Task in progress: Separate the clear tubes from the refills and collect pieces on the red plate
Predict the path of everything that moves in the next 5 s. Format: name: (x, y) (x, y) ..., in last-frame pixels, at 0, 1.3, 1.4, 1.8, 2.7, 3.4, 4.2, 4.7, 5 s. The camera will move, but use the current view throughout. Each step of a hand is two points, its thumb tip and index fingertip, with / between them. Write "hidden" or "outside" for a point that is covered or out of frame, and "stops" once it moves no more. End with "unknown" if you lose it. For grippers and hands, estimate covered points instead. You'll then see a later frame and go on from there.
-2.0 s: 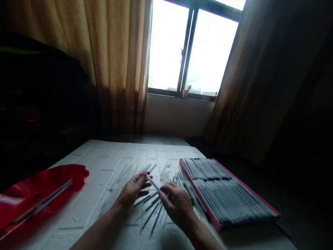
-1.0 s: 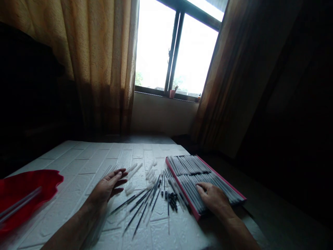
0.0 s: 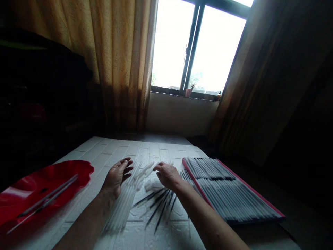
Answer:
clear pen tube: hidden (176, 167) (177, 168) (175, 169) (173, 172) (151, 171) (137, 175) (145, 181) (146, 182)
dark ink refill: (146, 199) (153, 197) (153, 198) (144, 172) (148, 169) (150, 171) hidden hidden hidden
clear pen cap: (149, 187) (149, 187) (149, 187) (149, 187) (149, 187) (149, 187) (150, 186) (167, 168) (163, 170)
left hand: (128, 162)/(130, 159) (147, 200)/(149, 202) (148, 200)/(149, 203) (146, 168)/(143, 170) (146, 166)/(141, 167) (147, 166)/(148, 166) (147, 171)/(149, 170) (153, 180)/(155, 178) (154, 181)/(158, 178)
right hand: (158, 173)/(153, 171) (176, 165)/(177, 164) (176, 165)/(177, 165) (178, 167)/(179, 167) (168, 170)/(171, 170) (164, 171)/(160, 173) (151, 189)/(147, 188) (168, 164)/(167, 165) (164, 168)/(164, 168)

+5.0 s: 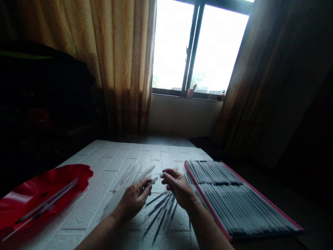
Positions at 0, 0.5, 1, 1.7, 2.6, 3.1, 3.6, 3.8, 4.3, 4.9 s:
clear pen tube: (145, 187) (143, 185) (142, 184) (149, 192) (150, 197) (150, 197) (150, 197) (151, 198) stops
clear pen cap: (162, 175) (165, 178) (166, 210) stops
small black pen tip: hidden hidden (180, 189) (172, 184) (165, 192) (166, 194) (166, 193) (166, 194) stops
left hand: (152, 187)/(157, 183) (151, 184)/(154, 184) (149, 183)/(152, 182) (155, 193)/(158, 188) (156, 197)/(162, 194) (157, 200)/(163, 198) (156, 198)/(161, 196) (156, 200)/(162, 197) stops
right hand: (163, 173)/(163, 172) (163, 177)/(163, 176) (183, 191)/(179, 191) (172, 187)/(169, 184) (168, 193)/(164, 192) (167, 191)/(166, 200) (166, 194)/(165, 191) (167, 194)/(166, 199) (167, 193)/(165, 196) (169, 191)/(168, 200)

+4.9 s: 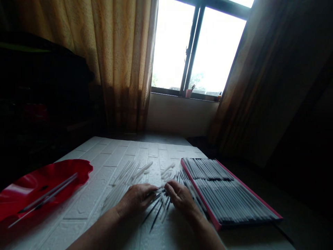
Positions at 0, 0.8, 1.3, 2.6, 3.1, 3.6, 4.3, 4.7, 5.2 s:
clear pen tube: (150, 192) (159, 186) (175, 169) (162, 177) (161, 180) (160, 186) (152, 185) (148, 191) (150, 191)
clear pen cap: (163, 202) (163, 202) (162, 198) (146, 173) (148, 176) (146, 180) (142, 176) (140, 179) (144, 179)
left hand: (155, 195)/(160, 192) (157, 190)/(159, 182) (164, 204)/(166, 202) (151, 176)/(148, 175) (151, 180)/(153, 175) (150, 181)/(148, 179) (141, 166)/(144, 179) (143, 168)/(139, 182) (146, 169)/(143, 183)
right hand: (166, 185)/(165, 193) (165, 187)/(163, 185) (179, 177)/(182, 176) (170, 180)/(172, 181) (169, 181)/(170, 184) (166, 189)/(163, 190) (156, 193)/(155, 201) (152, 198)/(151, 208) (155, 198)/(153, 208)

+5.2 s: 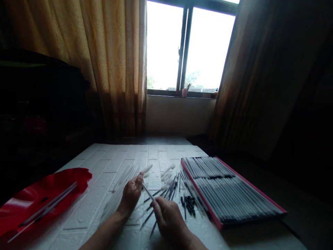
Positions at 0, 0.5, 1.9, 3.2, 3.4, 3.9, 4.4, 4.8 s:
clear pen tube: (149, 194) (212, 190) hidden hidden hidden hidden hidden hidden
clear pen tube: (168, 170) (168, 170) (168, 170) (171, 168) (170, 170) (169, 174) (169, 175) (168, 179)
dark ink refill: hidden (151, 197) (151, 197) (153, 198) (149, 185) (146, 177) (145, 176) (149, 178)
right hand: (154, 201)/(153, 212) (207, 186)/(203, 185) (178, 174)/(174, 173) (173, 172)/(170, 168) (172, 174)/(168, 170) (172, 176)/(167, 173) (171, 177)/(167, 174) (169, 180)/(163, 178)

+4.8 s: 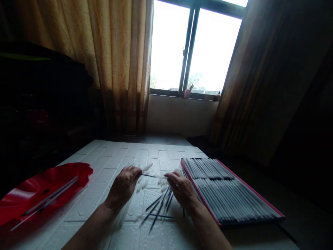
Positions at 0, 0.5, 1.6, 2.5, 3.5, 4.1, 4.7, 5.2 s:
clear pen tube: (168, 178) (165, 186) (181, 168) (181, 169) (158, 183) (159, 185) stops
small black pen tip: hidden hidden hidden (179, 188) (147, 175) (147, 178) (147, 180) (148, 181)
left hand: (139, 174)/(141, 176) (148, 178)/(153, 167) (174, 197)/(176, 198) (177, 197)/(180, 197) (148, 177)/(149, 175) (149, 178)/(148, 177) (149, 180)/(148, 179) (147, 179)/(148, 180)
right hand: (168, 179)/(163, 177) (159, 185)/(155, 184) (182, 167)/(177, 168) (182, 166)/(177, 170) (158, 185)/(158, 187) (157, 186)/(157, 190) stops

